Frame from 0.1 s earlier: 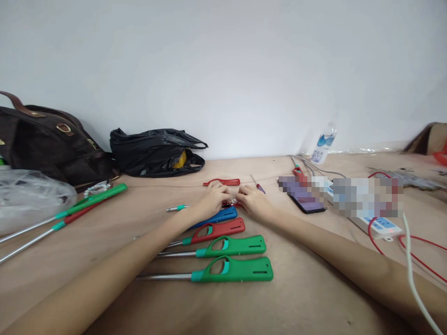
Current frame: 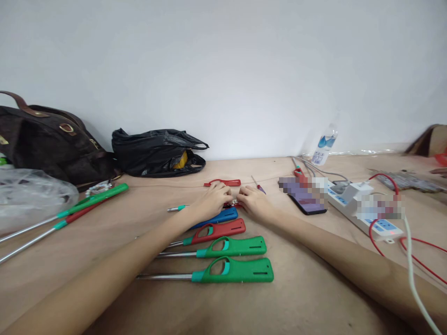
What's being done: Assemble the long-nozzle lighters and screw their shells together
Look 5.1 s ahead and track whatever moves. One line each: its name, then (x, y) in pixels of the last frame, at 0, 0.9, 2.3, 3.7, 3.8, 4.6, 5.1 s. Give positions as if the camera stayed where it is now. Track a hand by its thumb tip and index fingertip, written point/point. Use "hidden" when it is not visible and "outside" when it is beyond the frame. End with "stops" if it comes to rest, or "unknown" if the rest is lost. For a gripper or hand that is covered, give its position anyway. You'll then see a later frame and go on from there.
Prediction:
red long-nozzle lighter body: (230, 203) (219, 206) (222, 208) (224, 207) (224, 208) (228, 207) (228, 206)
left hand: (225, 201)/(233, 207) (193, 213)/(193, 219) (218, 202)/(223, 205) (216, 204)/(218, 208) (220, 206)/(219, 208) (225, 209)/(224, 207) (224, 207)/(223, 208)
right hand: (239, 203)/(238, 204) (232, 205)/(229, 208) (234, 206)/(229, 207) (238, 206)/(234, 208) (238, 207)/(234, 208) stops

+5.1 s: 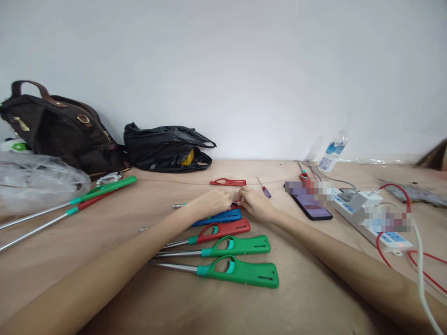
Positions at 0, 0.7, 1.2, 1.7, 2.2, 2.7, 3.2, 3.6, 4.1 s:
red long-nozzle lighter body: (233, 205) (234, 205) (231, 205) (231, 204) (231, 205) (227, 206) stops
left hand: (229, 205)/(228, 207) (227, 204)/(226, 209) (225, 203)/(221, 207) (226, 202)/(224, 206) (226, 204)/(224, 204) (231, 205)/(224, 201) (232, 200)/(222, 202) (205, 202)/(206, 204) (209, 203)/(212, 209)

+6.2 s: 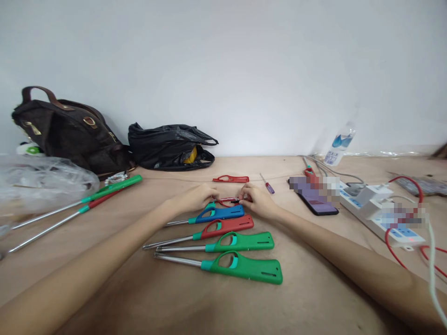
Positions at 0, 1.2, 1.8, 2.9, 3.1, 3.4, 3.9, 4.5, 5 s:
small teal trigger piece: (211, 205) (211, 205) (211, 205) (211, 205) (211, 205) (214, 202) (218, 198) (229, 200) (232, 202)
left hand: (210, 199)/(215, 205) (211, 197)/(219, 201) (213, 199)/(215, 204) (209, 206)/(212, 205) (208, 206)/(213, 208) (203, 210)/(203, 217) (218, 198)/(218, 201) (226, 199)/(227, 202) (228, 200)/(231, 202)

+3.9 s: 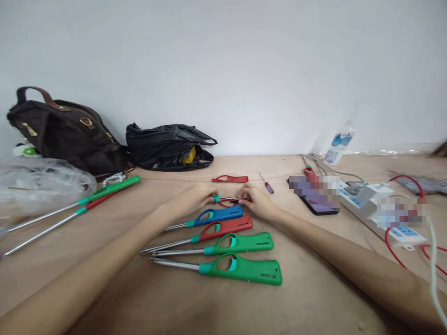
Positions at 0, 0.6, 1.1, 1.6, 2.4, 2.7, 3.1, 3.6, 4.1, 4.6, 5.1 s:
small teal trigger piece: (217, 198) (228, 201) (231, 202) stops
left hand: (217, 198)/(217, 201) (224, 199)/(226, 202) (227, 200)/(229, 203) (228, 200)/(231, 203) (229, 201)/(232, 202) (228, 201)/(230, 203) (227, 200)/(231, 203) (229, 200)/(232, 204) (230, 200)/(233, 204) (229, 198)/(231, 201) (229, 195)/(234, 200)

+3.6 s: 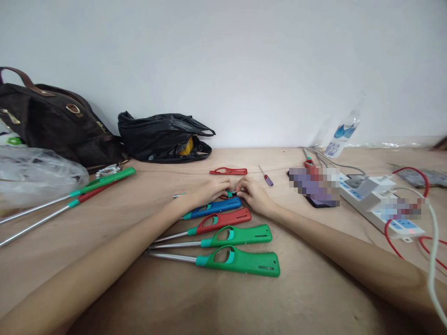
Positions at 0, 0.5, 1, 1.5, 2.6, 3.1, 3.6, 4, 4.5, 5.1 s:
left hand: (226, 193)/(230, 196) (228, 193)/(230, 196) (227, 191)/(229, 194) (227, 188)/(231, 192) (222, 189)/(232, 192) (225, 189)/(232, 192) (224, 193)/(230, 195) (230, 193)/(230, 195) (228, 195)/(233, 195) (217, 190)/(221, 190)

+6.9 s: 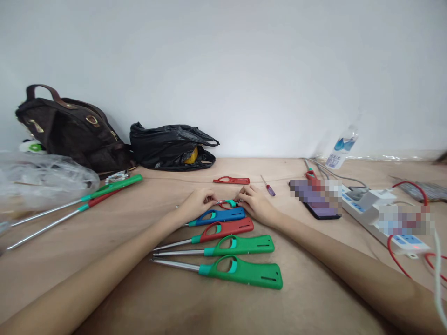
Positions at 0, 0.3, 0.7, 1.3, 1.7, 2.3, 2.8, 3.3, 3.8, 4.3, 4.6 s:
red lighter shell half: (233, 181) (233, 181) (233, 181) (235, 175) (239, 194) (234, 198) stops
right hand: (239, 203)/(234, 203) (239, 202)/(234, 203) (240, 187)/(237, 188) (248, 180)/(242, 176) (248, 197)/(244, 191) (239, 203)/(237, 198) stops

